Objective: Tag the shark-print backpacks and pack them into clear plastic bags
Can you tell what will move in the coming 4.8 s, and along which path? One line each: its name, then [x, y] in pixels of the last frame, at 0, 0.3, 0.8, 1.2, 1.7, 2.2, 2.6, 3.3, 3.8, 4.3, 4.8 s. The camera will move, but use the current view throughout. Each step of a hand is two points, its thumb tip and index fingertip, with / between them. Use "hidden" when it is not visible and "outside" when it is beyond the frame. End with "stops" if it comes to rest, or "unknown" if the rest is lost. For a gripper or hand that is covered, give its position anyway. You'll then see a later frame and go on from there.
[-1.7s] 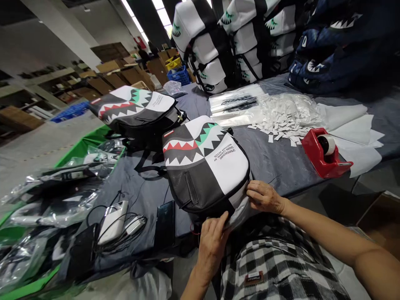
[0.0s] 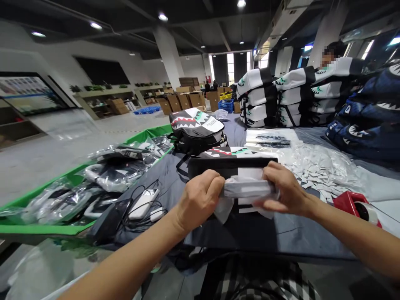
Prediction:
black and white shark-print backpack: [233, 171] [232, 175] [233, 176] [230, 183] [232, 189] stops
white handle wrapping sheet: [245, 188] [250, 202] [247, 212] [239, 228] [243, 243] [247, 243] [250, 239] [248, 238] [241, 244] [248, 244] [259, 237]
left hand: [219, 185]/[223, 189] [230, 217]/[229, 213] [223, 217]/[230, 217] [218, 228]/[226, 227] [225, 251]/[228, 243] [233, 246]/[233, 248] [238, 247]/[236, 244] [232, 252]/[227, 254] [223, 257]/[221, 259] [229, 271]/[226, 270] [257, 239]/[250, 262]
right hand: [256, 198]/[269, 191] [268, 191]/[270, 200] [266, 203]/[265, 211] [259, 224]/[257, 225] [263, 238]/[257, 231] [261, 231]/[262, 234] [259, 231]/[263, 231] [261, 223]/[265, 229] [261, 225]/[262, 229] [277, 231]/[275, 234] [266, 218]/[265, 227]

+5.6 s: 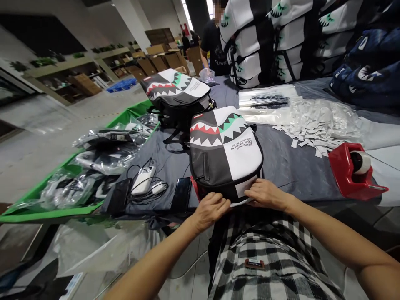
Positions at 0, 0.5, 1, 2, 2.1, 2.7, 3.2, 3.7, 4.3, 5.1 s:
white handle wrapping sheet: [240, 202] [245, 195] [256, 193] [264, 189] [263, 188] [261, 182] [261, 183] [262, 187] [261, 183] [263, 183]
left hand: [228, 204]/[229, 203] [245, 201]/[248, 192] [257, 195]/[253, 207] [257, 199]/[259, 206] [257, 195]/[259, 202] [258, 191]/[257, 193] [255, 195]/[254, 190] [268, 208]/[258, 193] [258, 192]/[258, 195] [256, 193]/[259, 185]
right hand: [246, 200]/[245, 196] [253, 198]/[245, 192] [267, 193]/[261, 187] unknown

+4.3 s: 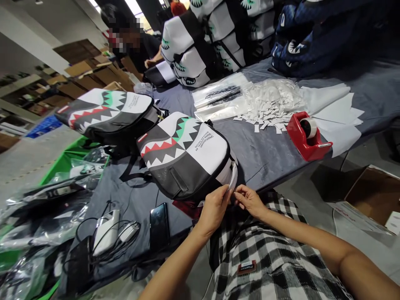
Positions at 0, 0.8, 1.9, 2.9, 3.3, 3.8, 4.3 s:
black and white shark-print backpack: [188, 158] [187, 159] [199, 153] [196, 153] [198, 152] [200, 150] [203, 151]
white handle wrapping sheet: [233, 179] [234, 180] [240, 181] [241, 179] [241, 176] [242, 174] [244, 181]
left hand: [231, 190]/[234, 192] [229, 191]/[231, 183] [210, 200]/[212, 199] [219, 197]/[218, 199] [220, 193]/[222, 193] [214, 193]/[213, 183] [212, 192]/[214, 196]
right hand: [234, 193]/[235, 196] [235, 200]/[232, 198] [224, 199]/[231, 199] [216, 199]/[224, 204] [220, 196]/[222, 194] [216, 185]/[221, 188] [224, 189]/[229, 190]

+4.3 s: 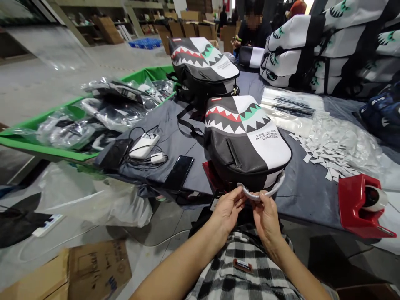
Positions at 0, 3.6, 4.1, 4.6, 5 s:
white handle wrapping sheet: [262, 194] [229, 191] stops
translucent white wrapping sheet: hidden outside [368, 294] [295, 224] [292, 222]
black and red hang tag: [211, 176] [211, 176] [211, 176] [211, 176] [262, 210]
right hand: [260, 191]/[259, 195] outside [344, 237]/[348, 248] [307, 212]/[295, 203] [298, 212]/[292, 212]

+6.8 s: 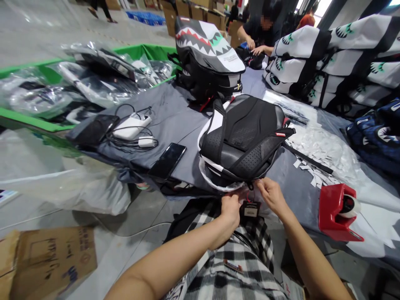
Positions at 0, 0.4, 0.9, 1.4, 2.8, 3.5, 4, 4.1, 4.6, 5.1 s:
translucent white wrapping sheet: [262, 208] [265, 226] [266, 217] [250, 206] [264, 208] [270, 212] [270, 212] [270, 213] [263, 213] [259, 209]
black and red hang tag: [251, 210] [252, 211] hidden hidden [252, 208] [255, 214] [256, 216] [257, 216] [254, 212] [251, 214]
left hand: [243, 190]/[242, 187] [246, 185]/[243, 185] [245, 188]/[244, 188] [248, 186]/[241, 184] [251, 189]/[247, 183] [257, 191]/[249, 187] [259, 192]/[249, 187] [259, 192]/[250, 187] [257, 191]/[250, 187] [255, 191]/[249, 183]
right hand: [255, 181]/[257, 191] [252, 183]/[252, 189] [245, 195]/[243, 193] [252, 186]/[252, 184] [252, 185]/[252, 191] [366, 237]/[359, 243] [366, 235]/[361, 242] [367, 243]/[362, 251] [267, 194]/[267, 200] [254, 186]/[255, 188]

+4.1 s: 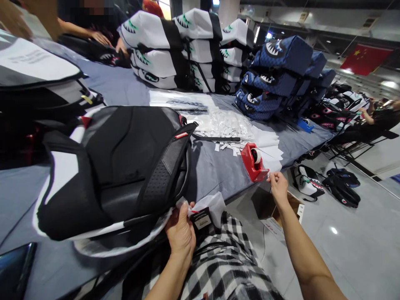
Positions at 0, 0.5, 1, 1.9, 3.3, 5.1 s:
black and white shark-print backpack: [119, 175] [119, 175] [119, 175] [119, 175] [124, 169] [159, 180]
translucent white wrapping sheet: [209, 208] [201, 215] [198, 214] [199, 217] [206, 206] hidden
black and red hang tag: [202, 220] [194, 221] [191, 226] [194, 226] hidden outside
left hand: [186, 202]/[179, 203] [183, 203]/[179, 202] [180, 205]/[174, 200] [178, 202]/[175, 202] [159, 237]/[166, 233] [0, 142]/[10, 155]
right hand: [268, 170]/[269, 175] [190, 199]/[198, 201] [184, 197]/[186, 198] [181, 198]/[187, 203] [169, 226]/[172, 228] [9, 149]/[6, 151]

